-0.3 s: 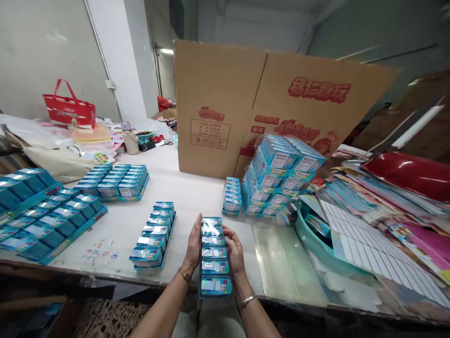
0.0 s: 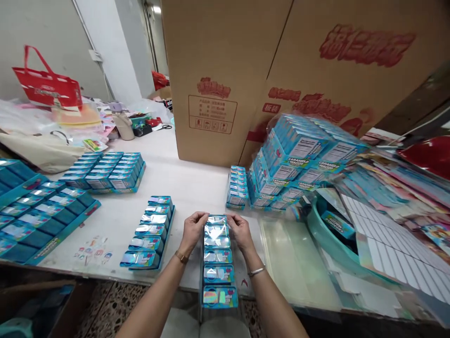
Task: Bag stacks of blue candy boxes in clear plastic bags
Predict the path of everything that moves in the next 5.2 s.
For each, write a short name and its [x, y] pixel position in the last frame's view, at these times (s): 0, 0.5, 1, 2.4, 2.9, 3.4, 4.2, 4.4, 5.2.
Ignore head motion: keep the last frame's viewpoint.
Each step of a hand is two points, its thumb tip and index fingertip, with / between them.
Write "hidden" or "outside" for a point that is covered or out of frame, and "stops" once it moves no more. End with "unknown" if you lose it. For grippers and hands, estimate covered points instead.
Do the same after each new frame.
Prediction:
tray of blue candy boxes: [218, 261] [219, 264] [219, 265] [219, 264] [219, 262] [238, 166] [243, 172] stops
tray of blue candy boxes: [150, 233] [150, 233] [150, 233] [150, 233] [150, 233] [150, 233] [150, 233] [150, 233] [167, 236]
clear plastic bag: [218, 261] [219, 260] [219, 259] [219, 260] [219, 258] [238, 166] [243, 172] stops
left hand: [209, 214]/[209, 216] [208, 212]/[208, 216] [209, 217]/[209, 206] [208, 308]/[191, 252] [227, 309]/[203, 257] [245, 188]/[230, 160] [249, 184]/[236, 170] [241, 196]/[220, 181] [162, 231]/[166, 219]
right hand: [228, 216]/[225, 216] [226, 209]/[228, 218] [232, 208]/[232, 203] [259, 296]/[249, 255] [233, 275]/[234, 250] [247, 170]/[252, 160] [234, 226]/[241, 213] [235, 252]/[231, 245] [259, 251]/[256, 255]

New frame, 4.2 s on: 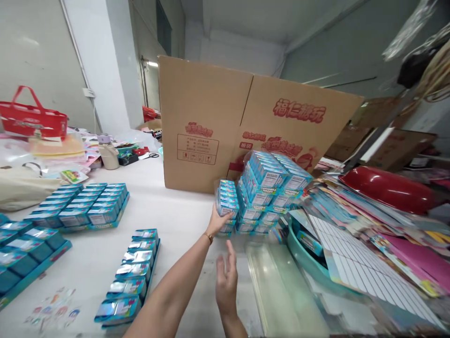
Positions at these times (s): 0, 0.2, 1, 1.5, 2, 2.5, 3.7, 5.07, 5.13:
tray of blue candy boxes: [131, 277] [131, 277] [152, 276] [182, 281] [182, 281] [182, 281] [182, 281] [186, 259] [187, 257]
clear plastic bag: hidden hidden [283, 293] [276, 285] [257, 319] outside outside [186, 256] [186, 254]
left hand: [233, 212]/[221, 199] [227, 224]/[207, 210] [148, 270]/[151, 256] [174, 271]/[163, 258] [254, 285]/[241, 276] outside outside [177, 259]/[168, 268] [178, 263]/[169, 272]
right hand: [222, 256]/[228, 241] [223, 284]/[220, 277] [247, 280]/[245, 286] [280, 287]/[281, 301] outside outside/[271, 305] [205, 325]/[206, 322] [194, 253]/[197, 262] [195, 257]/[196, 265]

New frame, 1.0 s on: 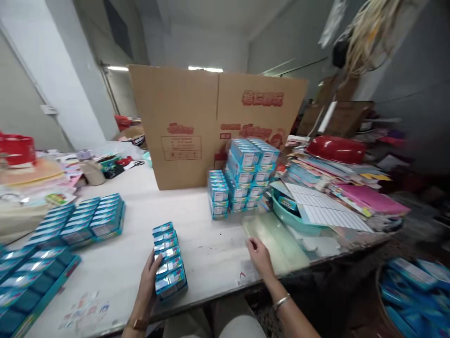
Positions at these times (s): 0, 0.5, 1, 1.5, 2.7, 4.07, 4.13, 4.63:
tray of blue candy boxes: [168, 260] [194, 257] [194, 257] [194, 257] [194, 257] [194, 240] stops
clear plastic bag: [273, 242] [268, 241] [255, 262] [265, 321] outside [193, 237] stops
left hand: [164, 254]/[163, 246] [186, 249]/[174, 244] [251, 243]/[240, 241] [253, 263]/[235, 268] [183, 296]/[185, 298] [186, 242]/[180, 251] [187, 246]/[181, 254] [187, 229]/[188, 241]
right hand: [245, 242]/[245, 248] [272, 242]/[275, 252] [249, 286]/[250, 296] [264, 270]/[259, 241] [219, 275]/[219, 276] [200, 234]/[203, 240] [201, 237]/[203, 243] [203, 236]/[202, 245]

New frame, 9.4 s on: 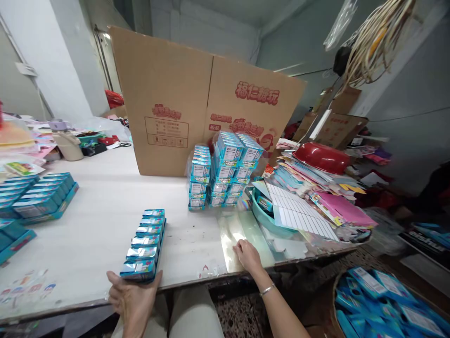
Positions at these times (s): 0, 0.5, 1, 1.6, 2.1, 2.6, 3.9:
tray of blue candy boxes: [146, 245] [160, 255] [150, 263] [150, 263] [150, 263] [150, 263] [155, 239]
clear plastic bag: [239, 238] [239, 239] [240, 245] [211, 300] [168, 331] outside [155, 214]
left hand: [163, 267]/[108, 274] [177, 277]/[123, 276] [210, 264]/[206, 259] [212, 250]/[199, 251] [155, 257]/[150, 260] [139, 259]/[137, 262] [132, 228]/[134, 229]
right hand: [236, 247]/[238, 250] [234, 251]/[238, 253] [232, 263]/[236, 272] [236, 267]/[241, 234] [195, 256]/[197, 261] [179, 288]/[173, 292] [167, 225]/[173, 232]

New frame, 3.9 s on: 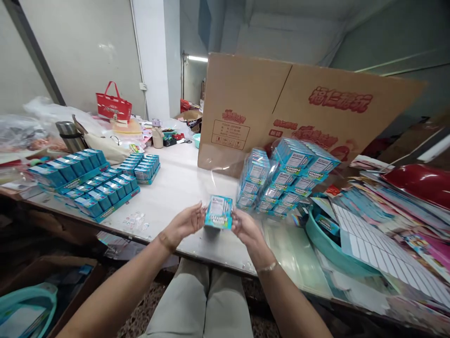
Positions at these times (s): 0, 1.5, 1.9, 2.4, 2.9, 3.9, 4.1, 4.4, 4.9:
tray of blue candy boxes: [218, 215] [218, 203] [217, 205] [220, 238] [221, 243] stops
clear plastic bag: [221, 195] [219, 196] [217, 201] [221, 247] stops
left hand: [203, 201]/[204, 202] [212, 195]/[212, 195] [208, 200]/[204, 203] [210, 216]/[211, 207] [215, 204]/[215, 209] [217, 203]/[215, 210] [211, 201]/[211, 204] [198, 233]/[199, 228] [214, 206]/[213, 216]
right hand: [231, 206]/[234, 214] [223, 200]/[222, 205] [225, 207]/[225, 209] [228, 220]/[227, 214] [227, 208]/[226, 212] [226, 208]/[226, 214] [233, 208]/[230, 210] [248, 241]/[242, 234] [235, 229]/[228, 222]

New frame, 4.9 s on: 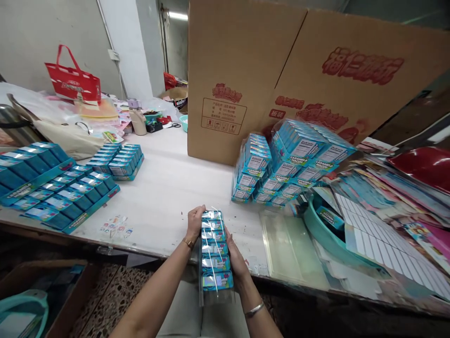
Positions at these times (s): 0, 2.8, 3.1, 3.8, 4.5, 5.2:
tray of blue candy boxes: [215, 251] [265, 134] stops
tray of blue candy boxes: [79, 201] hidden [181, 222] [204, 222] [200, 227] [200, 227]
clear plastic bag: [215, 253] [264, 134] stops
clear plastic bag: hidden [289, 247] [289, 247] [295, 248] [253, 268] [214, 329]
right hand: [231, 234]/[223, 224] [253, 236]/[251, 242] [277, 252]/[282, 257] [293, 260]/[290, 270] [276, 304]/[267, 266] [271, 308]/[245, 276]

